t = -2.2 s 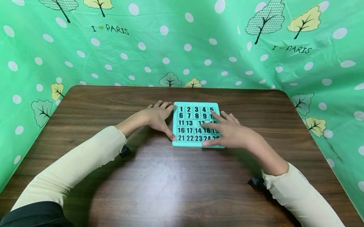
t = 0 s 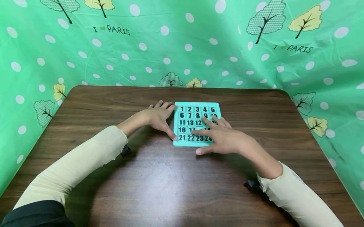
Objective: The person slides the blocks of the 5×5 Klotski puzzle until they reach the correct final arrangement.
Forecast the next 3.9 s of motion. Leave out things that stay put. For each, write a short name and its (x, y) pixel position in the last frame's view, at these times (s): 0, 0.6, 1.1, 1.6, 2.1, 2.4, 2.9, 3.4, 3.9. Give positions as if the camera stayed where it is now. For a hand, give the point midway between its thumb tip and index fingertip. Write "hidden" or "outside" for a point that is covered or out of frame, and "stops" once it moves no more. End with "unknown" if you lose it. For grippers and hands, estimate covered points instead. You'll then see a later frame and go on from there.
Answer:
number 12 tile: (198, 123) (198, 123) (198, 123) (194, 123) (190, 123) stops
number 13 tile: (191, 123) (191, 123) (191, 130) (190, 130) (190, 130) (190, 130) (193, 130) hidden hidden
number 16 tile: (182, 130) (182, 130) (182, 130) (182, 130) (182, 130) (182, 130) (182, 130) (182, 130) (190, 130)
number 17 tile: (192, 131) (199, 130) (199, 130) (199, 130) (199, 130) (198, 123) stops
right hand: (200, 143) (199, 134) (199, 141) (201, 133) (203, 139) (203, 134) (198, 141) stops

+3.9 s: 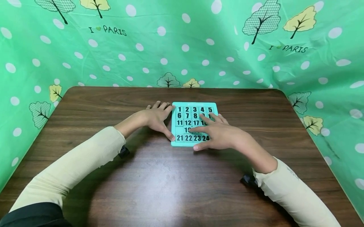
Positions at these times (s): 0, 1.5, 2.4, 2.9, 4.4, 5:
number 12 tile: (188, 123) (180, 123) stops
number 13 tile: hidden (196, 131) (196, 131) (196, 124) (197, 123) (188, 123)
number 17 tile: (196, 123) (196, 123) (196, 123) (196, 123) (188, 131) (188, 131)
right hand: (196, 140) (190, 134) (198, 136) (201, 134) (198, 139) (195, 135)

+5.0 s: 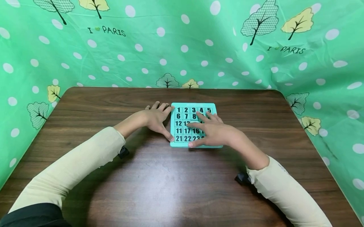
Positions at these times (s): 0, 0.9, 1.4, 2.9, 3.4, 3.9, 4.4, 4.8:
number 12 tile: (179, 124) (179, 124) (179, 124) (179, 124) (179, 124) (178, 123) (187, 123) (187, 124)
number 13 tile: (187, 124) (187, 124) (187, 124) (187, 124) (193, 124) stops
number 14 tile: (204, 132) (204, 132) (203, 124) stops
number 18 tile: (200, 124) (195, 124) (195, 124) (195, 131) stops
right hand: (194, 135) (204, 135) (209, 135) (200, 139) (199, 134) (188, 133) (194, 134) (188, 139)

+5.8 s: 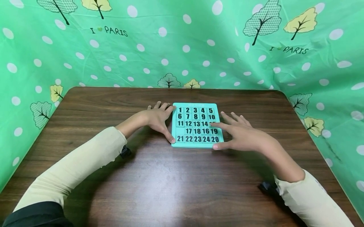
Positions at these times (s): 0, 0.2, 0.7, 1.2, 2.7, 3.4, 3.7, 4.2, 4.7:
number 16 tile: (206, 131) (206, 131) (206, 131) hidden (203, 131) (197, 131) stops
number 17 tile: (189, 131) (189, 131) (189, 131) (189, 132) (180, 131) stops
number 19 tile: (214, 131) (214, 131) (214, 131) (214, 131) (214, 131) (214, 132) (205, 132) stops
number 20 tile: (215, 139) (215, 139) (215, 139) (215, 139) (215, 139) (215, 139) (215, 139) (215, 139) (213, 132)
right hand: (217, 136) (220, 139) (218, 143) (200, 143) (210, 141) (219, 141) (212, 142) (220, 148) (214, 144)

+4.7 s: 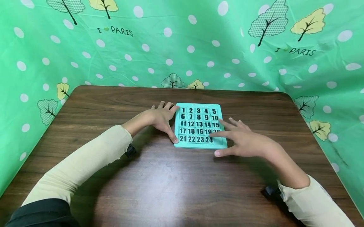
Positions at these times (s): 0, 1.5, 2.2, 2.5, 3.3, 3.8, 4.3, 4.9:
number 17 tile: (183, 131) (183, 131) (183, 131) (183, 131) (183, 131) (183, 131) (184, 137) (183, 139)
number 21 tile: (183, 139) (183, 139) (183, 139) (183, 139) (183, 139) (192, 138) stops
number 22 tile: (192, 139) (192, 139) (201, 139) (202, 140) (199, 136) stops
number 23 tile: (200, 139) (209, 140) hidden hidden hidden hidden hidden hidden
right hand: (218, 145) (211, 150) (208, 151) (208, 151) (197, 149) (200, 149) (191, 148) (195, 142)

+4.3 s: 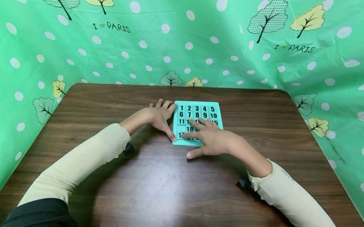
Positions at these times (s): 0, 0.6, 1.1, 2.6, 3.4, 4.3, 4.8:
number 16 tile: (198, 129) (198, 129) (198, 129) (190, 129) (190, 129) (190, 129) (182, 129)
number 17 tile: (182, 135) (181, 137) (181, 137) (181, 137) (190, 137) stops
number 18 tile: (189, 129) (185, 129) (181, 129) (181, 129) (181, 129) (181, 137) (181, 137)
number 21 tile: (190, 137) (190, 137) (190, 137) (195, 138) (199, 138) stops
right hand: (189, 146) (194, 141) (203, 140) (199, 148) (199, 149) (192, 147) (190, 141)

